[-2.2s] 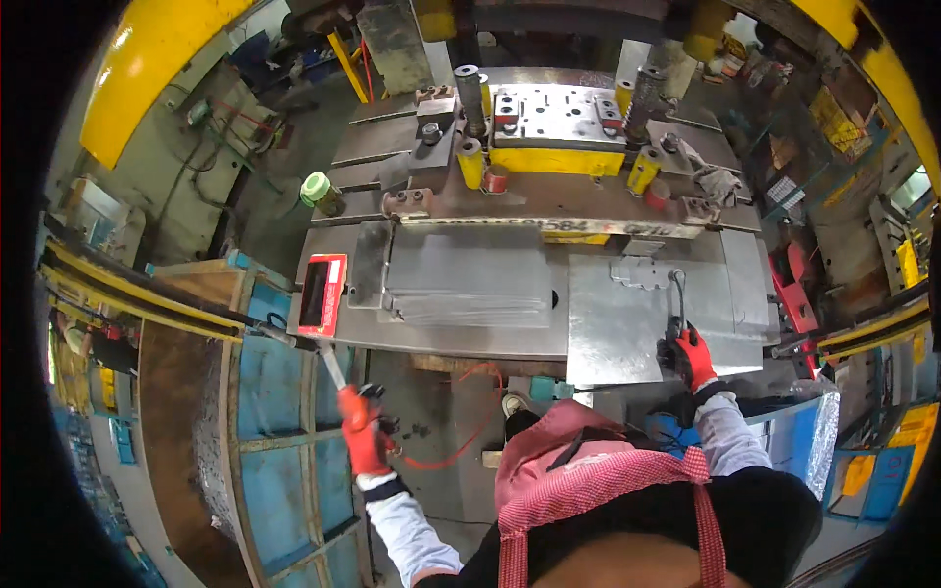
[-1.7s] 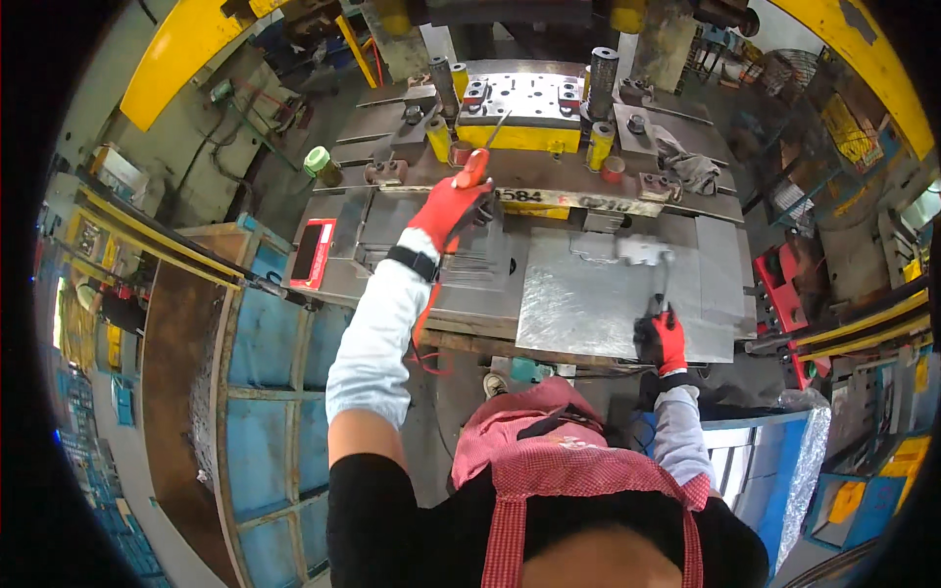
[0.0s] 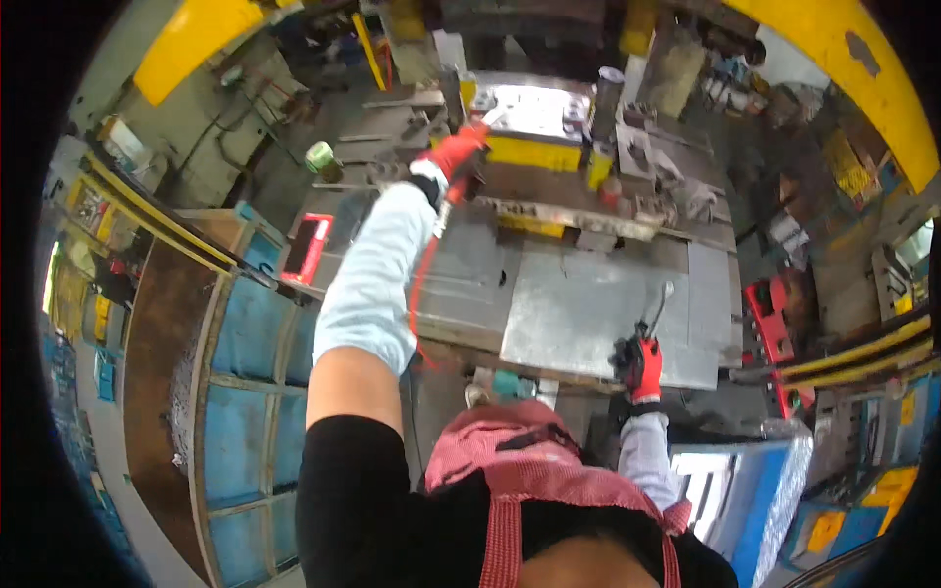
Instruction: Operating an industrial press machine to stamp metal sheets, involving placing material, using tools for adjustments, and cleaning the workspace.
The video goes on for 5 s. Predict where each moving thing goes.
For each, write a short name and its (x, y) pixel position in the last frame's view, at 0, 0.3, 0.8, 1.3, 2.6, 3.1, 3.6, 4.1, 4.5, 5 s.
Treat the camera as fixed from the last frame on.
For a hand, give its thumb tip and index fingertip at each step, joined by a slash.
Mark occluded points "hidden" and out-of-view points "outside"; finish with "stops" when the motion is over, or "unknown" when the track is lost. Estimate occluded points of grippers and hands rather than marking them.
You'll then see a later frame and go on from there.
orange air blow gun: (470, 140) (497, 110) (540, 112) (481, 116) (505, 87) (512, 117) (561, 102) (432, 219) (330, 308) (253, 264)
metal magnetic pickup tool: (657, 315) (659, 314) (662, 317) (661, 315) (660, 313) (663, 316) (667, 319) (663, 317) (663, 319) (675, 322)
left hand: (482, 136)/(486, 142) (489, 97)/(502, 97) (526, 82)/(549, 91) (479, 85)/(507, 88) (500, 64)/(514, 63) (503, 87)/(530, 89) (552, 74)/(567, 74) (439, 231)/(453, 211) (347, 311)/(332, 293) (263, 273)/(251, 267)
right hand: (635, 338)/(639, 329) (638, 339)/(641, 332) (640, 342)/(645, 330) (641, 341)/(644, 328) (638, 339)/(643, 328) (641, 342)/(646, 329) (643, 341)/(647, 329) (647, 337)/(649, 326) (656, 328)/(644, 332) (664, 329)/(658, 339)

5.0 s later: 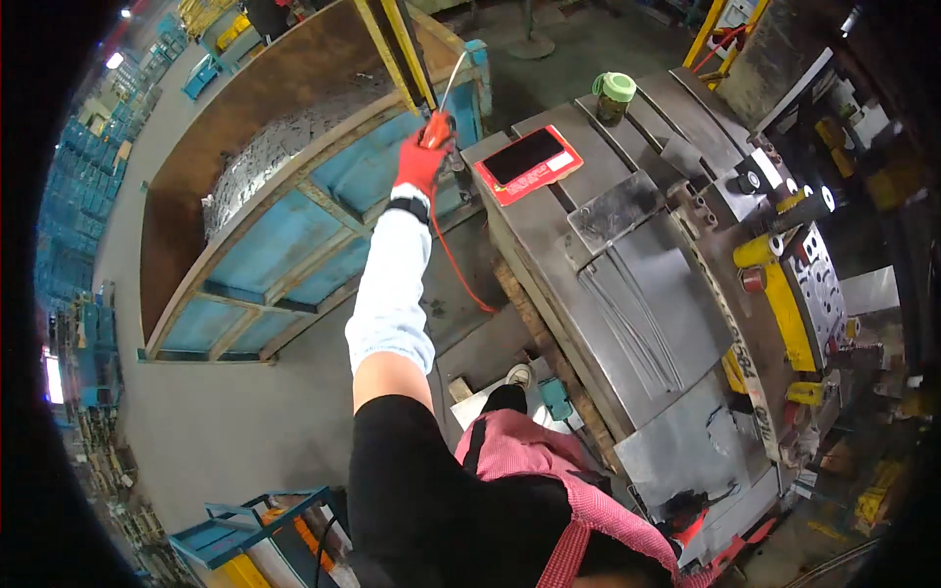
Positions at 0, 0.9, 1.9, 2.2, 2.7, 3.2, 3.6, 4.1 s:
metal magnetic pickup tool: (716, 498) hidden (717, 489) (715, 487) (717, 490) (647, 458) (623, 451) (625, 447)
left hand: (441, 148)/(430, 128) (461, 206)/(462, 200) (623, 430)/(648, 414) (688, 443)/(696, 435) (668, 458)/(690, 445) (653, 429)/(665, 427) (652, 419)/(656, 427) (614, 415)/(619, 404)
right hand: (705, 495)/(696, 498) (679, 498)/(680, 496) (683, 494)/(686, 486) (685, 492)/(687, 488) (683, 494)/(690, 485) (627, 500)/(655, 472) (603, 506)/(621, 472) (610, 501)/(625, 472)

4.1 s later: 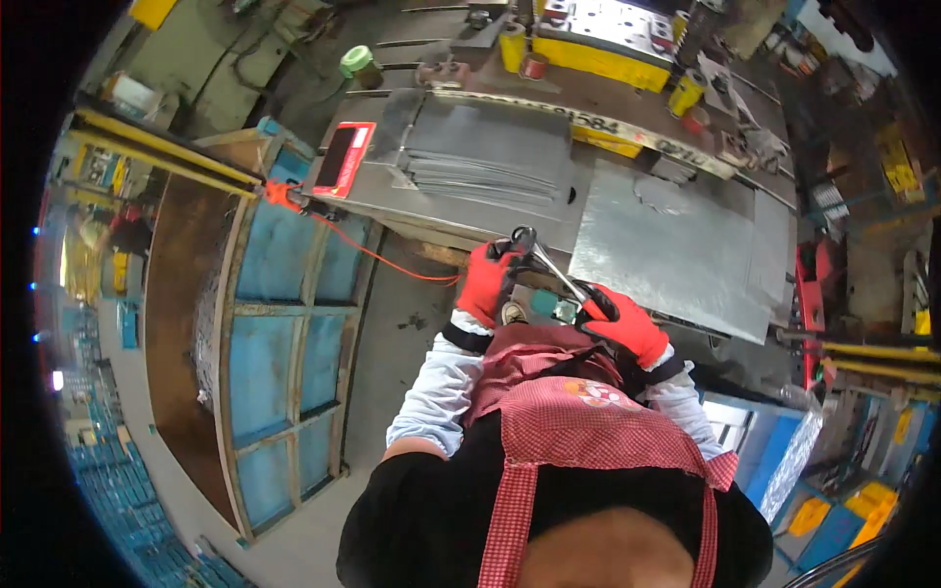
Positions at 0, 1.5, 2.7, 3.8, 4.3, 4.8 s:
metal magnetic pickup tool: (556, 270) (664, 162) (704, 257) (706, 255) (703, 253) (705, 197)
rectangular metal sheet: (488, 138) (607, 66) (603, 55) stops
left hand: (518, 253)/(522, 243) (578, 69)/(590, 75) (582, 82)/(592, 82) (578, 81)/(589, 80) stops
right hand: (587, 327)/(582, 293) (672, 231)/(662, 208) (690, 292)/(716, 273) (690, 292)/(715, 273) (688, 291)/(715, 273) (691, 258)/(711, 224)

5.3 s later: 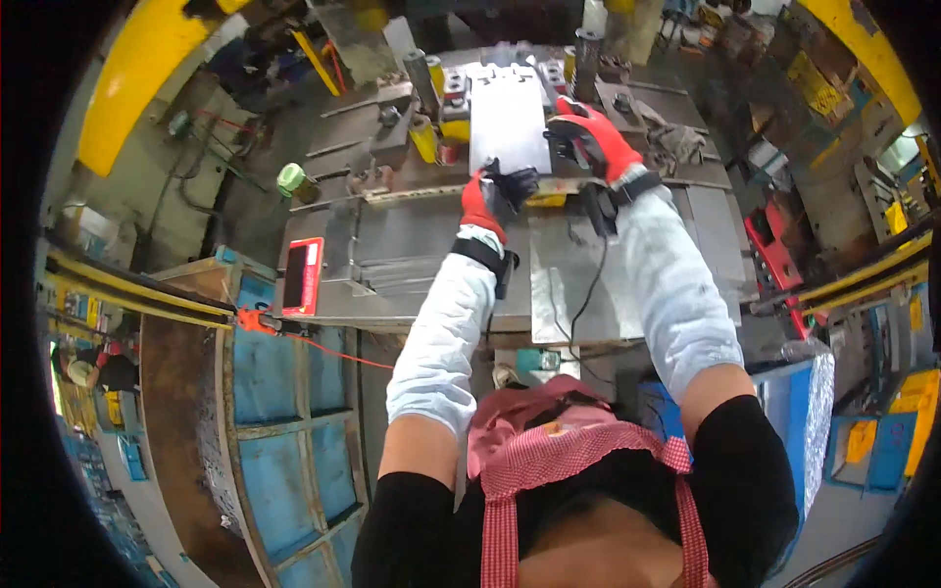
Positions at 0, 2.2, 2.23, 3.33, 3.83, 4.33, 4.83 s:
metal magnetic pickup tool: (548, 88) (670, 273) (669, 273) (669, 264) (546, 83) (651, 244) (661, 231)
rectangular metal sheet: (509, 123) (513, 99) (513, 99) (513, 99) (513, 99) (512, 101) (512, 194)
small stamped metal plate: hidden hidden hidden hidden (513, 68) (614, 211) hidden
left hand: (490, 158)/(513, 160) (485, 321)/(475, 298) (485, 321)/(475, 298) (492, 327)/(474, 299) (505, 253)/(507, 251) (507, 126)/(521, 122) (436, 182)/(446, 164)
right hand: (561, 115)/(554, 113) (673, 303)/(665, 297) (672, 304)/(665, 298) (663, 303)/(661, 290) (555, 118)/(553, 115) (658, 288)/(656, 265) (663, 298)/(674, 252)

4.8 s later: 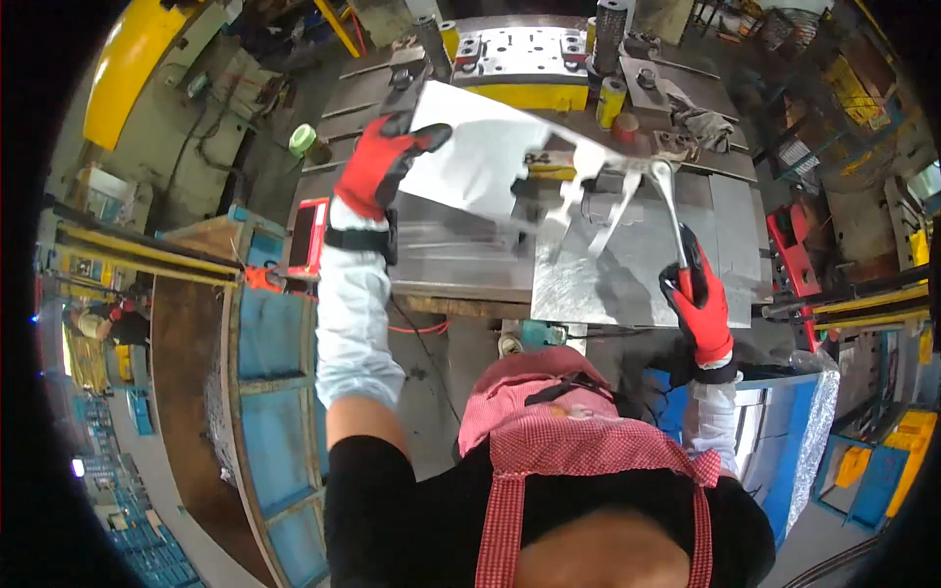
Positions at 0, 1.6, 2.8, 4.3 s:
metal magnetic pickup tool: (673, 218) (681, 265) (679, 264) (542, 46)
rectangular metal sheet: (507, 166) (518, 83) (522, 88) (503, 87)
left hand: (431, 150)/(442, 132) (491, 122)/(523, 122) (487, 122)/(516, 123) (484, 132)/(505, 129)
right hand: (668, 290)/(685, 242) (672, 296)/(677, 276) (671, 299)/(672, 290) (559, 86)/(554, 79)

